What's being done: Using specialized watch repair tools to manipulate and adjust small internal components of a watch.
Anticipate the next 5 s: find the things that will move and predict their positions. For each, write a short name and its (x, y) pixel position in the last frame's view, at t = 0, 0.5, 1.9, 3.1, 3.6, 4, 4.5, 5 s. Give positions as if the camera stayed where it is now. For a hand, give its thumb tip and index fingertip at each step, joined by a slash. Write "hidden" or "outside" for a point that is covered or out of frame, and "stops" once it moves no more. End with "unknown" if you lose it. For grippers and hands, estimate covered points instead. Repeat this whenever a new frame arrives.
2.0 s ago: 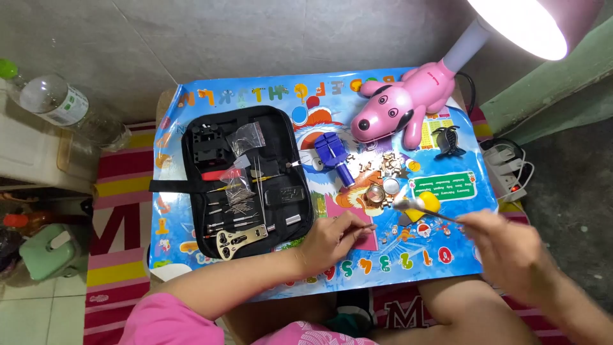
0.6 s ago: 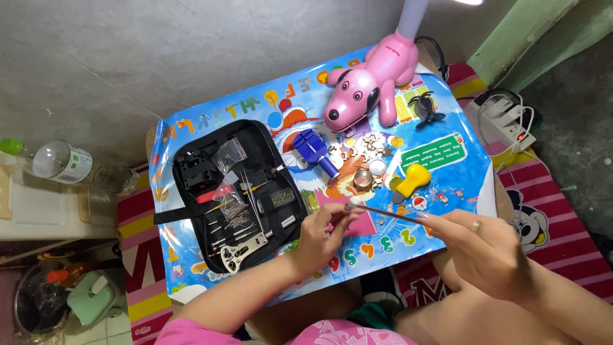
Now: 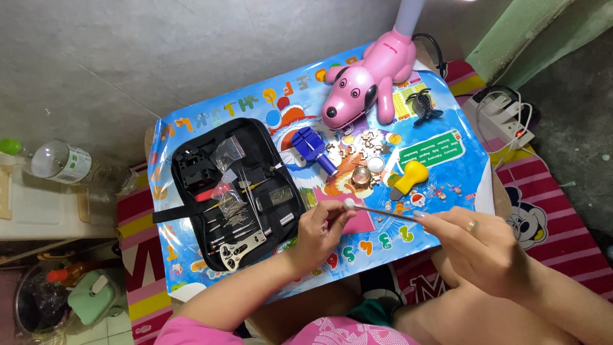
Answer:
small watchmaker's hammer: (391, 215) (397, 218) (377, 205) (346, 228) (346, 225) (392, 201) (409, 216) (420, 215)
left hand: (351, 218)/(348, 206) (355, 221)/(348, 210) (365, 218)/(363, 213) (358, 219)/(361, 217) (356, 223)/(362, 215) (355, 222)/(354, 207) stops
right hand: (439, 234)/(426, 218) (440, 232)/(431, 218) (396, 218)/(385, 195) (371, 215)/(355, 212) (372, 215)/(355, 210) (410, 208)/(409, 210) (435, 223)/(437, 217) (447, 229)/(443, 217)

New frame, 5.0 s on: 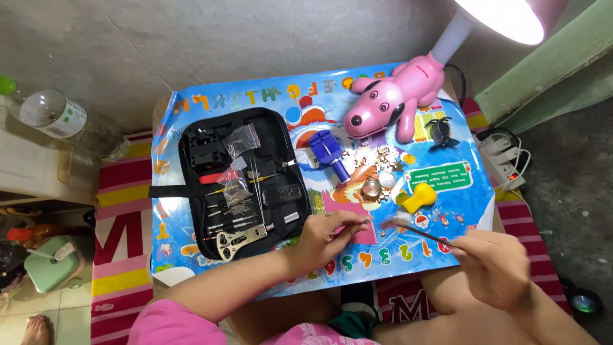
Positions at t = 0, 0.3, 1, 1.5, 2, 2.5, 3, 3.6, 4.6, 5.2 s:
small watchmaker's hammer: (431, 238) (417, 234) (434, 249) (418, 232) (417, 205) (368, 204) (381, 247) (417, 246) (408, 254) (407, 205)
small metal watch band piece: (366, 222) (368, 221) (369, 221) (365, 214) (357, 203) hidden hidden (394, 235) (393, 238) hidden
left hand: (361, 233)/(365, 220) (363, 235)/(367, 221) (362, 233)/(366, 220) (362, 226)/(363, 218) (362, 213)/(357, 212) (382, 247)/(378, 240) (369, 250)/(380, 231) (380, 239)/(386, 228) (385, 244)/(384, 235) (362, 223)/(368, 219)
right hand: (457, 256)/(454, 243) (443, 254)/(443, 242) (461, 269)/(458, 253) (447, 252)/(448, 246) (444, 233)/(446, 225) (379, 223)/(377, 216) (388, 250)/(390, 241) (417, 243)/(415, 237) (405, 252)/(407, 239) (412, 222)/(414, 215)

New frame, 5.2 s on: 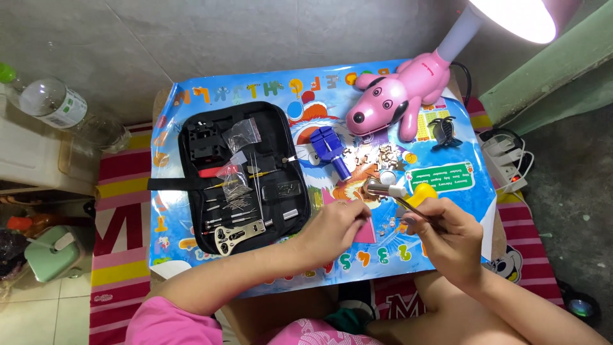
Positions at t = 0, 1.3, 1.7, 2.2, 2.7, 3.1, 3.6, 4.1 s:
small watchmaker's hammer: (407, 205) (403, 215) (369, 203) (354, 207) (358, 207) (349, 208) (342, 211) (340, 210)
blue watch link remover: (330, 149) (351, 241) stops
left hand: (361, 222)/(367, 218) (357, 217)/(358, 211) (350, 216)/(350, 207) (347, 217)/(348, 213) (354, 213)/(358, 214) stops
right hand: (412, 222)/(414, 215) (410, 226)/(409, 232) (383, 212)/(375, 212) (369, 209)/(366, 212) (373, 210)/(369, 211) (367, 212)/(363, 214) (361, 214)/(358, 215) (359, 214)/(356, 214)

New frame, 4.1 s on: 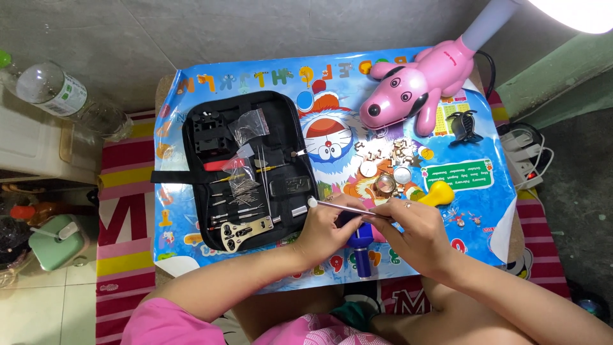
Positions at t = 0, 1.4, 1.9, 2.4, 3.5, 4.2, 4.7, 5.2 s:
small watchmaker's hammer: (352, 210) (351, 213) (345, 220) (345, 220) (350, 207) (368, 189) (422, 251) (421, 237)
left hand: (364, 216)/(367, 212) (368, 227)/(368, 215) (364, 226)/(361, 221) (362, 228)/(361, 220) (368, 219)/(364, 217) (365, 222)/(364, 217) (361, 226)/(364, 221) (360, 227)/(364, 222)
right hand: (373, 215)/(370, 215) (373, 218)/(373, 218) (368, 222)/(366, 221) (367, 222)/(365, 221) (372, 212)/(366, 208) (385, 208)/(377, 200) (457, 266)/(449, 252) (451, 257)/(446, 245)

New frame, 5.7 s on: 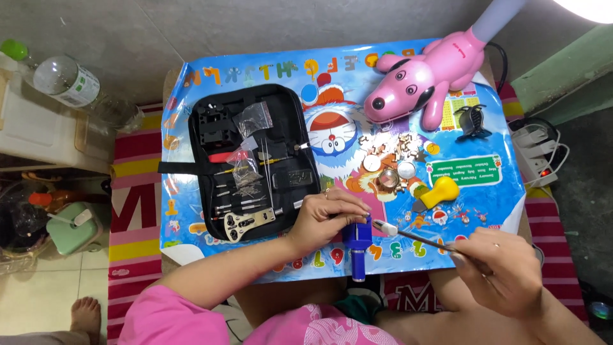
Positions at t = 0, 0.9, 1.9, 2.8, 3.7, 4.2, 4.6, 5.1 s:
small watchmaker's hammer: (427, 241) (421, 236) (422, 233) (417, 234) (412, 235) stops
right hand: (456, 255)/(452, 249) (445, 249)/(446, 245) (448, 248)/(447, 243) (442, 249)/(443, 246) stops

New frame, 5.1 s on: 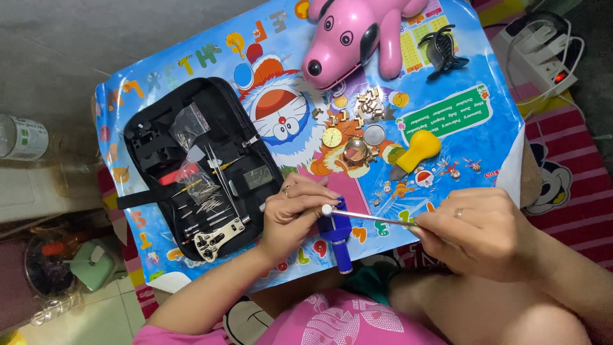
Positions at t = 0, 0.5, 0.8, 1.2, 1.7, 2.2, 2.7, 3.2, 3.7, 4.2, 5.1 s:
small watchmaker's hammer: (379, 219) (380, 225) (406, 177) (348, 177) (334, 184) (331, 178) (344, 167) (341, 175) (333, 180) (325, 182) (326, 179)
left hand: (329, 205)/(336, 201) (326, 201)/(335, 202) (334, 202)/(333, 200) (334, 202)/(332, 199) (316, 196)/(320, 194) (302, 191)/(311, 191) (318, 198)/(318, 196) (320, 197)/(321, 197) (319, 199)/(320, 199) stops
right hand: (417, 231)/(419, 224) (419, 237)/(421, 229) (412, 185)/(397, 186) (360, 205)/(346, 196) (344, 207)/(332, 202) (338, 208)/(327, 197) (352, 201)/(338, 188) (350, 204)/(336, 193) (345, 206)/(330, 195) (335, 208)/(328, 202) (337, 205)/(329, 202)

